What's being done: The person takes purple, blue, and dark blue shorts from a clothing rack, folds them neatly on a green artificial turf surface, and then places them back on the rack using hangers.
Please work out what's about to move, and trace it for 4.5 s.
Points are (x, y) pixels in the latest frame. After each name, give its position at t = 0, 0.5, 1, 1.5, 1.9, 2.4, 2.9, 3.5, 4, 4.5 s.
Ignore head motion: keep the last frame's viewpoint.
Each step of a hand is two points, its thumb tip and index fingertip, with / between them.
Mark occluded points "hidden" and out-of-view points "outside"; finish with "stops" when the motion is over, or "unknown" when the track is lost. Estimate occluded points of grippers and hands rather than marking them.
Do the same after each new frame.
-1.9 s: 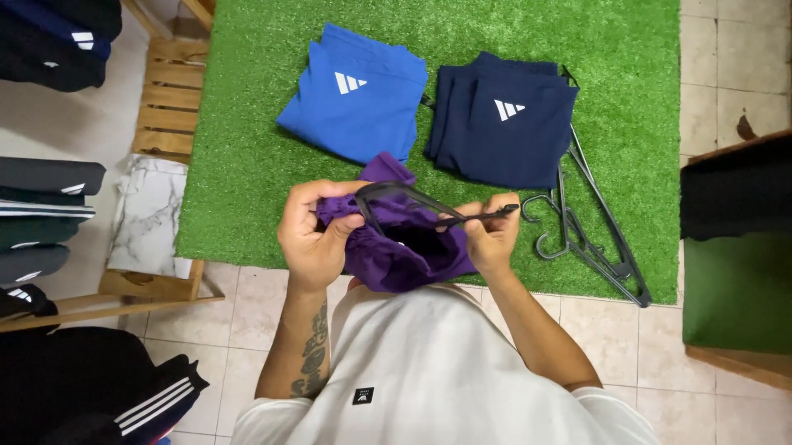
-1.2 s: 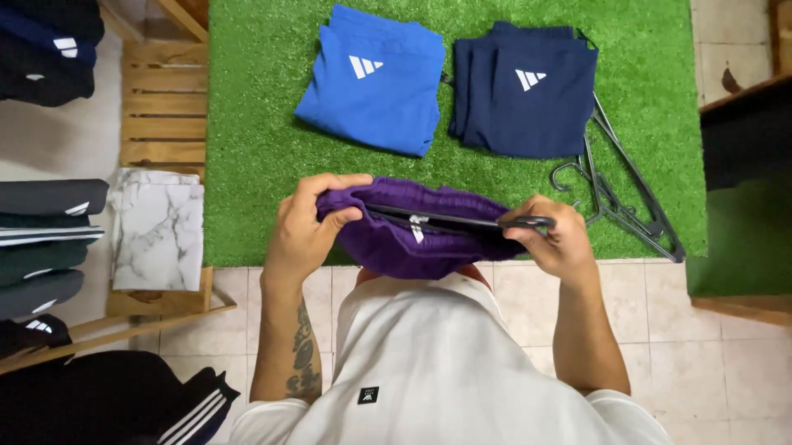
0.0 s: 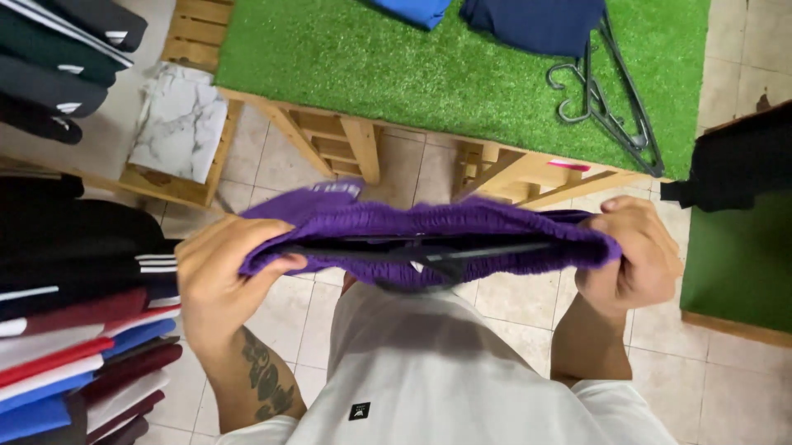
purple shorts: (421, 237) (306, 264) (172, 264) (163, 252) (147, 148) (149, 9) outside outside outside outside
black plastic hanger: (427, 257) (228, 233) (91, 279) (94, 227) (75, 74) outside outside outside outside outside
left hand: (312, 256)/(287, 231) (197, 240)/(188, 222) (70, 282)/(48, 274) (58, 232)/(53, 223) (33, 100)/(19, 85) (79, 46)/(80, 24) outside outside outside outside
right hand: (605, 241)/(595, 231) (435, 172)/(445, 133) (291, 227)/(312, 206) (268, 244)/(252, 223) (253, 130)/(237, 99) (206, 6)/outside outside outside outside outside

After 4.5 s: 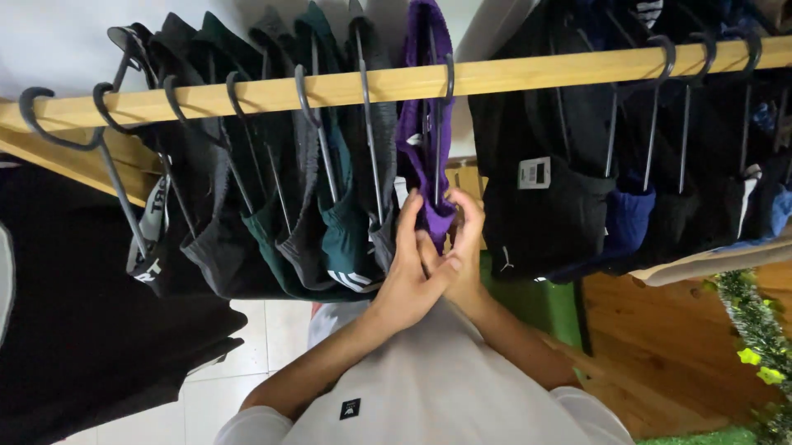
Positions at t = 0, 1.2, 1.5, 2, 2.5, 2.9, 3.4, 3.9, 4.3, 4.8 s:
purple shorts: (427, 142) (414, 130) stops
black plastic hanger: (439, 130) (431, 150) (431, 150) hidden hidden hidden hidden hidden hidden hidden
left hand: (460, 266)/(418, 198) outside outside outside outside outside outside outside outside outside
right hand: (422, 231)/(460, 190) (293, 338)/(287, 329) (280, 391)/(267, 384) outside outside outside outside outside outside outside

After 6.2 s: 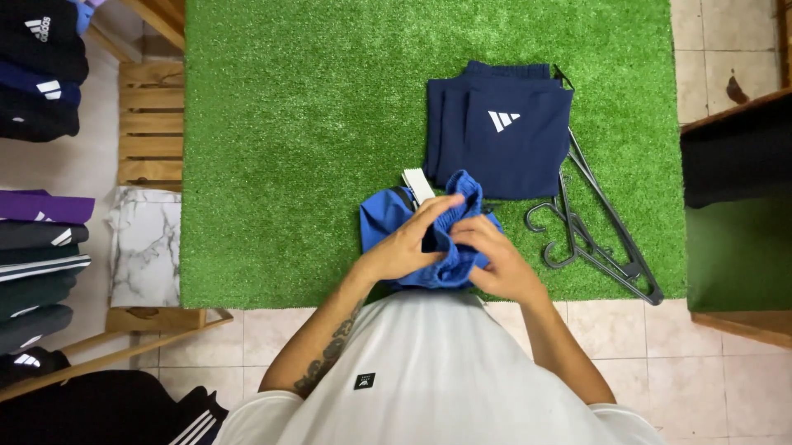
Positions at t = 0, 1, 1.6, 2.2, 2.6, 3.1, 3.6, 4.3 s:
bright blue shorts: (431, 235) (403, 259) (443, 220) (445, 205) stops
black plastic hanger: (603, 237) (603, 237) (603, 237) (603, 237) (604, 224) (599, 187) (507, 175) (515, 205)
left hand: (449, 256)/(462, 200) (375, 178)/(397, 162) (394, 171)/(386, 139) (389, 205)/(364, 171) (388, 186)/(360, 157) (518, 279)/(528, 232) (464, 205)/(472, 188) (396, 174)/(385, 147)
right hand: (453, 263)/(447, 245) (437, 256)/(438, 202) (514, 163)/(532, 174) (562, 215)/(573, 187) (577, 218)/(576, 202) (572, 190)/(580, 178) (462, 236)/(479, 193) (567, 200)/(549, 187)

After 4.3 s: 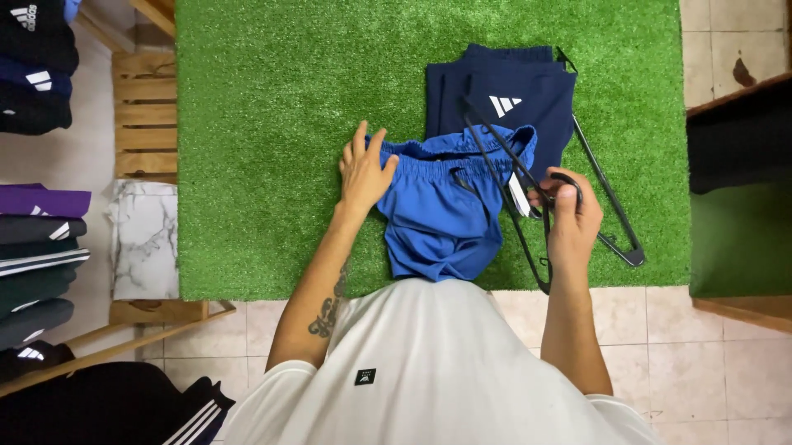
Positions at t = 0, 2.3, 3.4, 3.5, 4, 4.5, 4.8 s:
bright blue shorts: (445, 200) (373, 227) (414, 209) (418, 207) (429, 192) (431, 181) (434, 186)
black plastic hanger: (517, 192) (658, 197) (444, 219) (449, 218) (454, 181) (467, 168) (441, 190)
left hand: (395, 161)/(383, 134) (420, 76)/(445, 33) (370, 185)/(388, 131) (351, 193)/(381, 133) (318, 139)/(329, 127) (301, 101)/(278, 85) (319, 116)/(300, 85)
right hand: (571, 185)/(552, 172) outside/(774, 176) (490, 196)/(493, 212) (497, 197)/(498, 210) (552, 172)/(556, 138) (581, 138)/(578, 135) (599, 145)/(594, 140)

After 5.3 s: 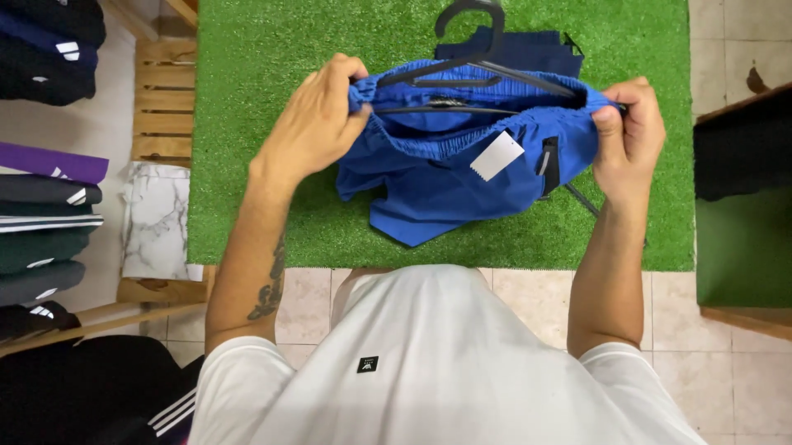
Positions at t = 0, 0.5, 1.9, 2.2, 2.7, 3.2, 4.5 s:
bright blue shorts: (464, 148) (451, 136) (388, 190) (400, 227) (519, 432) outside outside
black plastic hanger: (476, 74) (461, 64) (411, 185) (440, 229) (561, 432) outside (198, 443)
left hand: (365, 104)/(360, 80) (344, 77)/(332, 70) (282, 191)/(284, 150) (278, 215)/(289, 190) (355, 420)/(359, 387) outside outside/(185, 415)
right hand: (603, 107)/(601, 106) (595, 100)/(603, 77) (535, 216)/(548, 205) (541, 265)/(562, 248) outside/(728, 436) outside outside

